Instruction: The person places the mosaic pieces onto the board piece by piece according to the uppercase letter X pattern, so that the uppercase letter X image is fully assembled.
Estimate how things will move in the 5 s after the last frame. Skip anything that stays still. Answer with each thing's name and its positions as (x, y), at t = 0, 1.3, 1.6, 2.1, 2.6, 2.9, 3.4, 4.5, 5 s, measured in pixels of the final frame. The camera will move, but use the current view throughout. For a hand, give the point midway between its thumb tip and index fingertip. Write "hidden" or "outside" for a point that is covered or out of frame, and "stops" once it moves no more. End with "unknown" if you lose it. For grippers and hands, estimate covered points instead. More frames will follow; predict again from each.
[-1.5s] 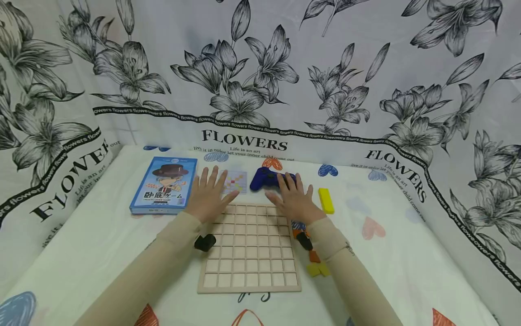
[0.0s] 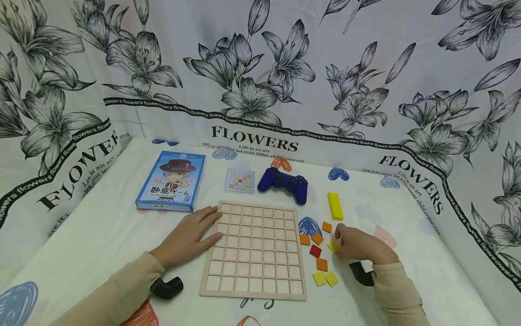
orange square tile: (327, 227) (327, 227) (327, 227) (327, 227) (327, 227) (327, 227) (327, 227) (302, 219) (280, 221)
right hand: (333, 250) (234, 219) (229, 220) (227, 221) (236, 218) (284, 224) (321, 235) (297, 224) (276, 225)

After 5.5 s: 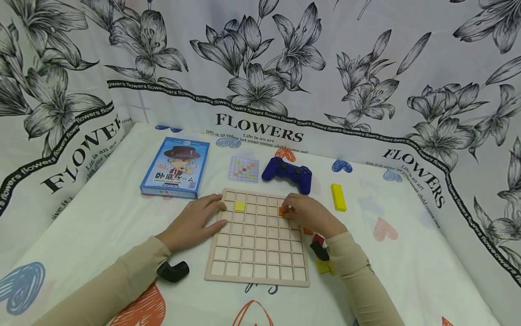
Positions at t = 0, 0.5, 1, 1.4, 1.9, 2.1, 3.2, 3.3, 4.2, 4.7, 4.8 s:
orange square tile: (320, 229) (320, 229) (320, 229) (320, 228) (320, 227) (320, 227) (260, 215) (256, 216) (250, 218) stops
right hand: (278, 215) (279, 213) (307, 222) (314, 234) (313, 234) (313, 233) (254, 221) (250, 221) (242, 223) stops

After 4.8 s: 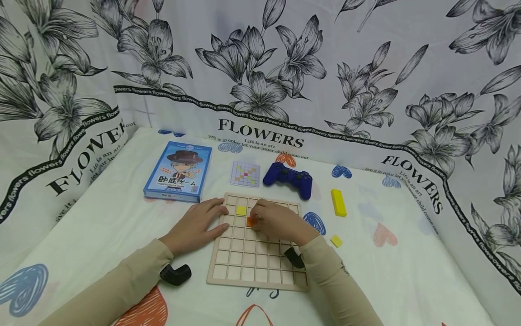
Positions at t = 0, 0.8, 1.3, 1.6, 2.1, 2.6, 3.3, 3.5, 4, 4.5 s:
yellow square tile: (336, 241) (336, 241) (338, 239) (328, 230) (290, 225) (275, 225) stops
right hand: (247, 225) (330, 241) (329, 242) (321, 234) (285, 229) (270, 228) (268, 227) (268, 227) (273, 224) (314, 243)

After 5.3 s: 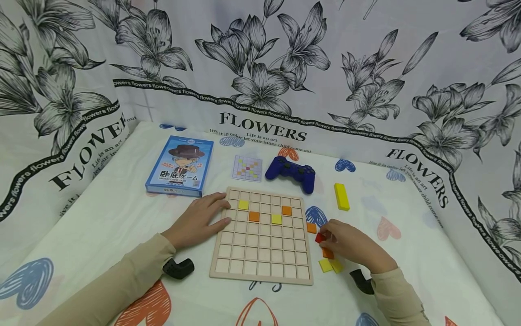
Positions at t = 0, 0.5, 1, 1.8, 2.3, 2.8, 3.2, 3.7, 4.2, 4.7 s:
red square tile: (320, 238) (317, 231) (281, 223) (263, 229) stops
orange square tile: (312, 227) (312, 227) (312, 227) (312, 227) (312, 227) (312, 227) (312, 227) (311, 228) (307, 224) (266, 231)
right hand: (315, 244) (312, 236) (275, 230) (258, 232) (258, 233) (301, 226) (315, 234) (307, 231) (301, 229) (260, 236)

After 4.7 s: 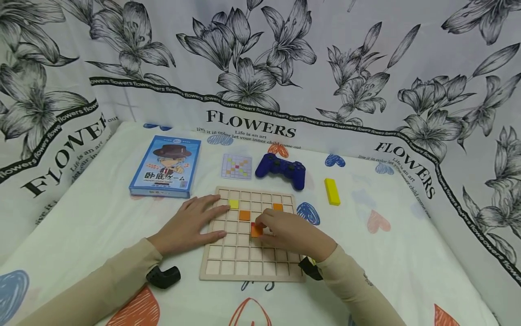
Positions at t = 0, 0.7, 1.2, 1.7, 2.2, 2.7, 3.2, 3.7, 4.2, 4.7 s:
orange square tile: (256, 230) (242, 239) stops
orange square tile: (320, 249) (320, 249) (320, 249) (320, 249) (320, 249) (319, 247) (317, 244) (286, 238) (267, 241) (267, 241)
right hand: (251, 235) (236, 243) (235, 243) (261, 243) (313, 256) (315, 252) (312, 250) (284, 245) (264, 246) (262, 246)

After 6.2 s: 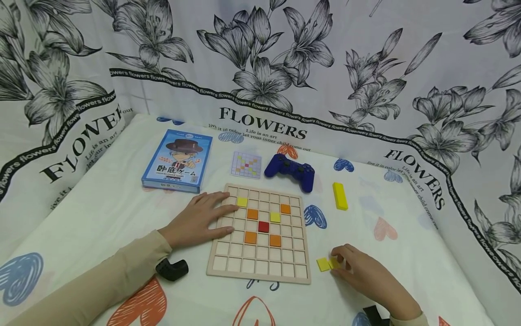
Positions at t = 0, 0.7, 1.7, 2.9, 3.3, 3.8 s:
yellow square tile: (335, 263) (322, 248) (238, 248) stops
right hand: (327, 267) (315, 254) (230, 255) (235, 252) (283, 248) (319, 266)

